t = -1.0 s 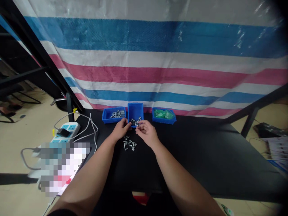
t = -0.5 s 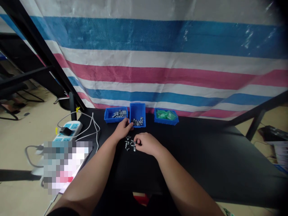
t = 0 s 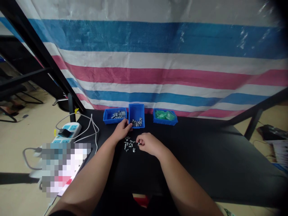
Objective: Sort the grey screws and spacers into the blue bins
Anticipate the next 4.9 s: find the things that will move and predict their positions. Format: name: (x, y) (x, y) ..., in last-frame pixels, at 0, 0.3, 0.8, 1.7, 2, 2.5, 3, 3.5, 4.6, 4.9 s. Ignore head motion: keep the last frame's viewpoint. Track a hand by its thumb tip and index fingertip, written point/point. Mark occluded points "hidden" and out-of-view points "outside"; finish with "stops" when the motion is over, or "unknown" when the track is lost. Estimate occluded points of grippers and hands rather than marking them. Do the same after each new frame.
right hand: (140, 145)/(137, 144) (139, 146)/(139, 145) (136, 145)/(134, 143) (136, 154)/(134, 153) (137, 154)/(137, 153) (137, 152)/(137, 151) (136, 146)/(134, 141) (133, 147)/(132, 143) (137, 134)/(137, 123) (132, 143)/(131, 139)

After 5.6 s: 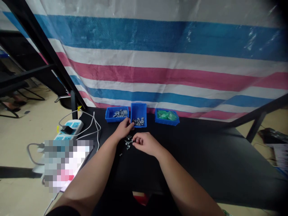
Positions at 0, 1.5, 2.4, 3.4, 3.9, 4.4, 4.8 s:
bunch of small metal screws: (129, 142) (126, 143) (127, 143) (125, 143) (125, 143) (139, 123) (139, 122)
right hand: (134, 143)/(133, 141) (140, 130)/(142, 128) (130, 146)/(129, 146) (128, 146)/(126, 146) (123, 147)/(124, 147) (139, 129)/(139, 122) (120, 154)/(120, 149)

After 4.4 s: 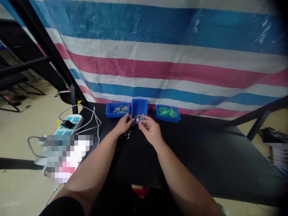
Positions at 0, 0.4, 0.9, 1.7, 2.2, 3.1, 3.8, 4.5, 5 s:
right hand: (140, 125)/(139, 118) (120, 149)/(120, 144) (130, 135)/(130, 135) (129, 145)/(129, 147) (130, 136)/(129, 134) (131, 135)/(130, 134) (129, 137)/(128, 134) (134, 131)/(132, 127) (129, 141)/(127, 141)

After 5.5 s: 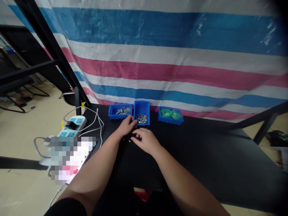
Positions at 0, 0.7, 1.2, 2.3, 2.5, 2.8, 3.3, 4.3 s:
blue plastic bin for screws: (142, 113) (142, 113) (142, 113) (142, 113) (142, 113) (142, 113) (142, 113) (144, 123)
bunch of small metal screws: (142, 119) (142, 119) (142, 119) (142, 119) (142, 119) (142, 119) (142, 119) (147, 128)
left hand: (138, 121)/(133, 122) (138, 121)/(133, 122) (138, 121)/(133, 121) (138, 120)/(132, 121) (137, 120)/(132, 121) (137, 120)/(133, 121) (138, 121)/(133, 122) (140, 128)/(137, 131)
right hand: (133, 137)/(132, 134) (139, 130)/(137, 122) (129, 147)/(126, 148) (140, 128)/(140, 124) (138, 128)/(138, 123) (127, 137)/(127, 135) (140, 125)/(140, 119) (151, 124)/(152, 120)

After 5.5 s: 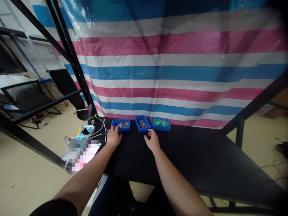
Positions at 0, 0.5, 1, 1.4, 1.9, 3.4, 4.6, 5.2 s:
blue plastic bin for screws: (143, 124) (144, 127) (147, 131) (146, 136) (146, 135) (152, 131) stops
blue plastic bin for spacers: (121, 125) (123, 135) (122, 135) (123, 135) (123, 134) (122, 131) (122, 135) (123, 136)
bunch of small metal screws: (143, 124) (144, 127) (147, 131) (146, 137) (146, 136) (152, 132) stops
bunch of grey spacers: (123, 125) (125, 135) (124, 135) (125, 134) (125, 134) (123, 132) (124, 133) (126, 135)
left hand: (120, 133)/(119, 128) (120, 141)/(119, 137) (120, 140)/(115, 134) (122, 140)/(117, 138) (121, 139)/(116, 138) (118, 134)/(114, 136) (120, 141)/(111, 137) (126, 144)/(117, 134)
right hand: (146, 136)/(147, 131) (144, 135)/(147, 131) (153, 136)/(154, 136) (152, 141)/(155, 141) (152, 140)/(155, 140) (157, 137)/(158, 138) (131, 138)/(132, 125) (132, 128)/(134, 126)

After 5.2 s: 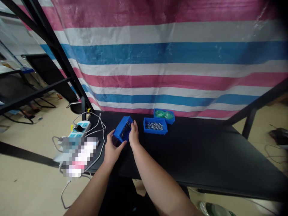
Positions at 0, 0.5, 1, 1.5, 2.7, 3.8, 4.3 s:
blue plastic bin for spacers: (122, 131) (124, 130) (125, 128) (126, 128) (120, 129) (120, 114) (119, 114)
bunch of grey spacers: (126, 131) hidden hidden hidden (126, 137) (127, 136) (129, 137)
left hand: (126, 141)/(115, 130) (126, 142)/(117, 130) (126, 143)/(119, 129) (125, 142)/(119, 129) (119, 140)/(112, 128) (115, 112)/(111, 112) (130, 132)/(130, 123)
right hand: (133, 123)/(134, 120) (131, 124)/(134, 121) (123, 128)/(134, 122) (122, 130)/(133, 121) (126, 133)/(129, 126) (130, 133)/(131, 126) (135, 164)/(142, 142)

